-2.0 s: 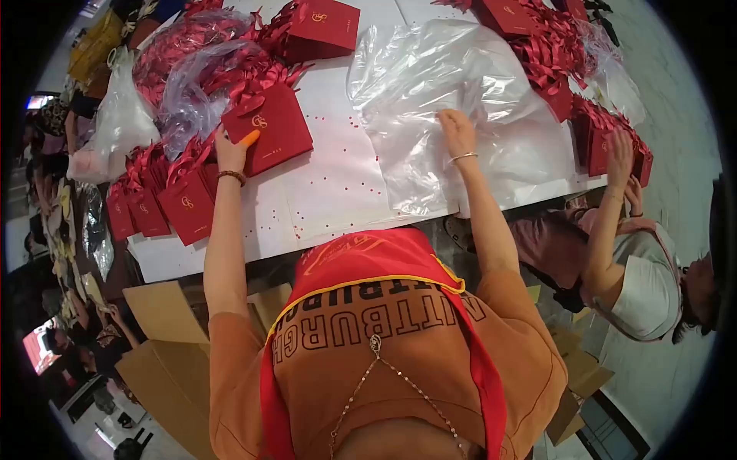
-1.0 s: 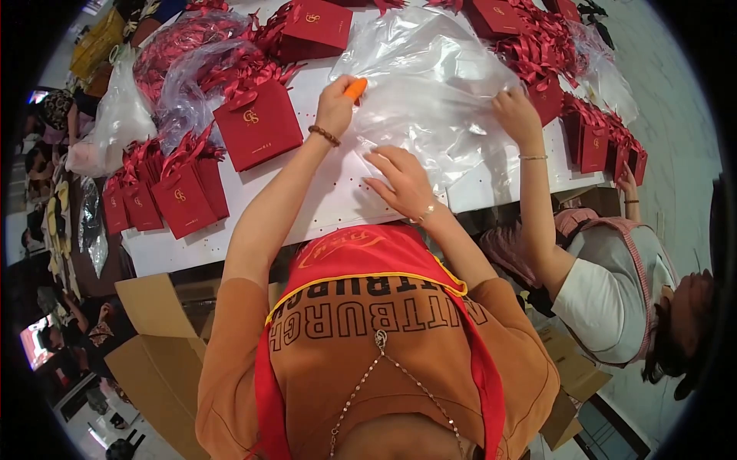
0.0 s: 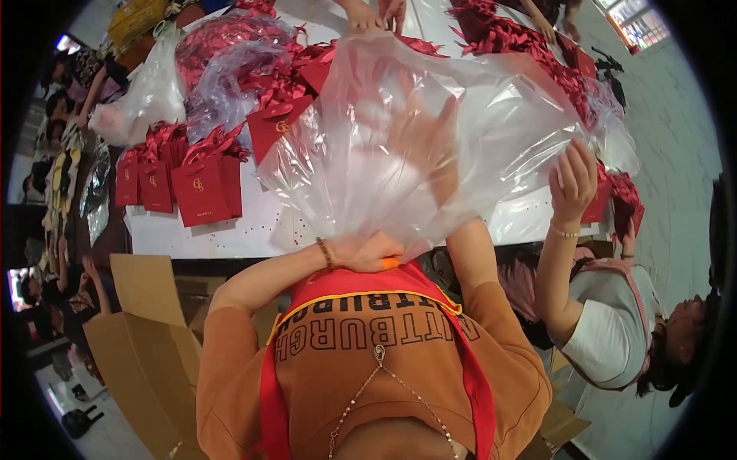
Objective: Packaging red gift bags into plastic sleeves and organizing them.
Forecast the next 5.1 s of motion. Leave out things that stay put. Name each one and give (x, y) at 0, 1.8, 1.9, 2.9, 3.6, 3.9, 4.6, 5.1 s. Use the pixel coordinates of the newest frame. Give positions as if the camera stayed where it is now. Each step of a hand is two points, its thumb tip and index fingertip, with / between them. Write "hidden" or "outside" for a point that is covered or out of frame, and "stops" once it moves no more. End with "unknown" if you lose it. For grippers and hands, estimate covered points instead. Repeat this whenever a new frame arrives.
clear plastic sleeve: (386, 149) (462, 103) (451, 100) (376, 143) (376, 147) (372, 146) (371, 136) (383, 154)
clear plastic sleeve: (495, 127) (614, 150) stops
left hand: (396, 265)/(391, 261) (393, 140)/(390, 125) (399, 139)/(396, 119) (342, 180)/(351, 179) (371, 143)/(357, 148) (351, 139)/(347, 141) (355, 154)/(339, 154) (378, 190)/(366, 188)
right hand: (490, 122)/(462, 99) (510, 115)/(499, 108) (493, 116)/(480, 109) (393, 161)/(400, 143) (389, 155)/(396, 148) (388, 135)/(396, 132) (352, 142)/(353, 145) (380, 175)/(380, 181)

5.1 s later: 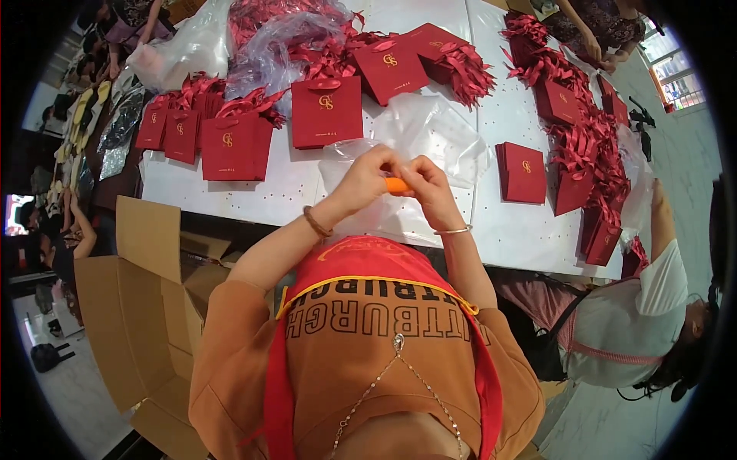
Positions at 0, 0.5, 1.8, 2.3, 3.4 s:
clear plastic sleeve: (415, 149) (404, 170) (425, 161) (427, 167) (453, 172)
left hand: (404, 183)/(392, 179) (377, 137)/(379, 115) (367, 151)/(372, 137) (404, 112)/(408, 127) (442, 139)/(461, 118)
right hand: (408, 168)/(407, 175) (415, 172)/(407, 161) (486, 174)/(479, 173) (469, 190)/(480, 160) (476, 131)/(468, 122)

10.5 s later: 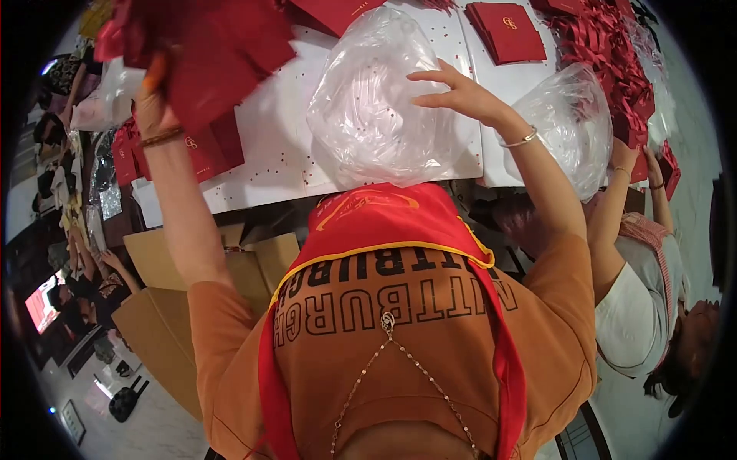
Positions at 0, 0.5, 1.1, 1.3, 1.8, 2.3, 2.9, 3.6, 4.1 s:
clear plastic sleeve: (382, 101) (402, 132) (388, 122) (385, 121) (382, 104) (372, 112) (368, 111) (379, 111) (381, 91)
stack of red gift bags: (213, 52) (366, 128) (368, 120) (368, 117) (365, 104) (348, 100) (343, 102) stops
left hand: (161, 60)/(177, 42) (354, 117)/(361, 86) (364, 108)/(346, 74) (360, 102)/(322, 73) (356, 94)/(312, 72) (342, 88)/(303, 62) (339, 89)/(306, 62) (339, 93)/(299, 66) (334, 93)/(300, 71)
right hand: (421, 106)/(413, 79) (430, 112)/(415, 65) (423, 116)/(428, 48) (424, 110)/(425, 39) (384, 171)/(379, 150) (369, 193)/(369, 173) (370, 181)/(369, 167) (385, 180)/(396, 171) (340, 115)/(336, 93)

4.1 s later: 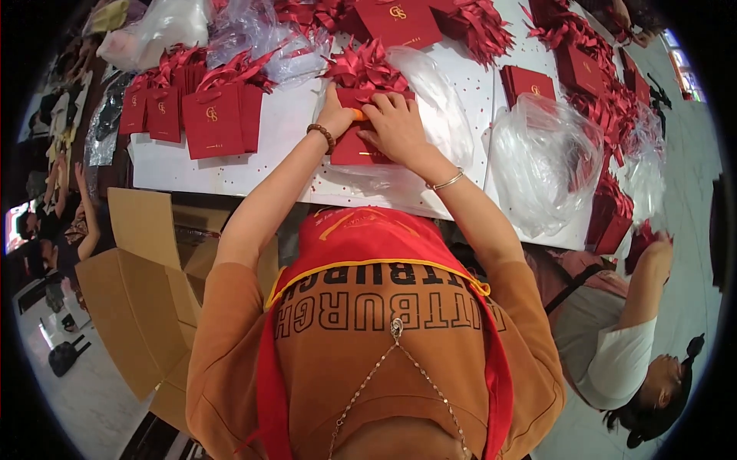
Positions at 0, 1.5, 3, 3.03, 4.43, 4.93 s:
stack of red gift bags: (397, 21) (397, 21) (397, 21) (397, 21) outside outside
left hand: (363, 109)/(335, 79) (376, 153)/(389, 109) (380, 131)/(383, 120) (384, 120)/(386, 112) outside outside
right hand: (365, 132)/(368, 110) (413, 170)/(424, 135) (374, 150)/(377, 99) (375, 149)/(378, 98) outside outside

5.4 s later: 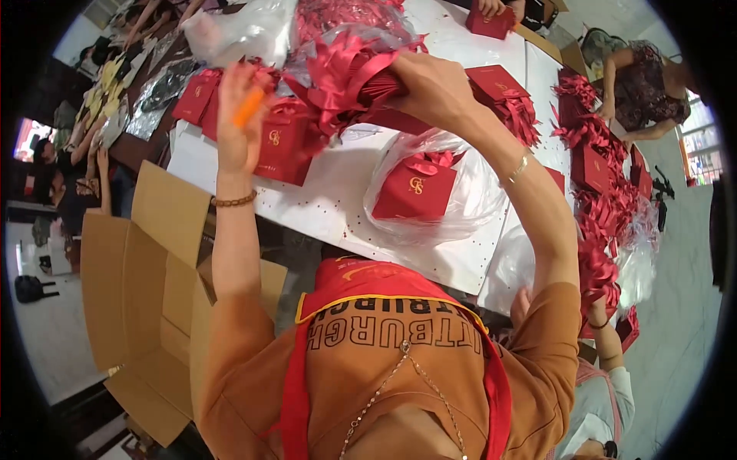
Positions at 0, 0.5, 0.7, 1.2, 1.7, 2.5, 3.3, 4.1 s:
stack of red gift bags: (374, 86) (323, 104) (306, 96) (348, 49) (364, 8) outside (433, 228) (410, 179)
loose red ribbon: hidden hidden hidden hidden hidden (360, 78) (353, 131) (353, 131)
left hand: (263, 95)/(244, 60) (333, 109)/(281, 41) (320, 82)/(269, 23) (339, 5)/outside outside outside (408, 217)/(424, 206) (382, 181)/(390, 179)
right hand: (384, 97)/(388, 67) (317, 95)/(304, 85) (296, 74)/(289, 66) outside outside (346, 55)/(339, 55) (473, 213)/(480, 195) (434, 232)/(460, 197)

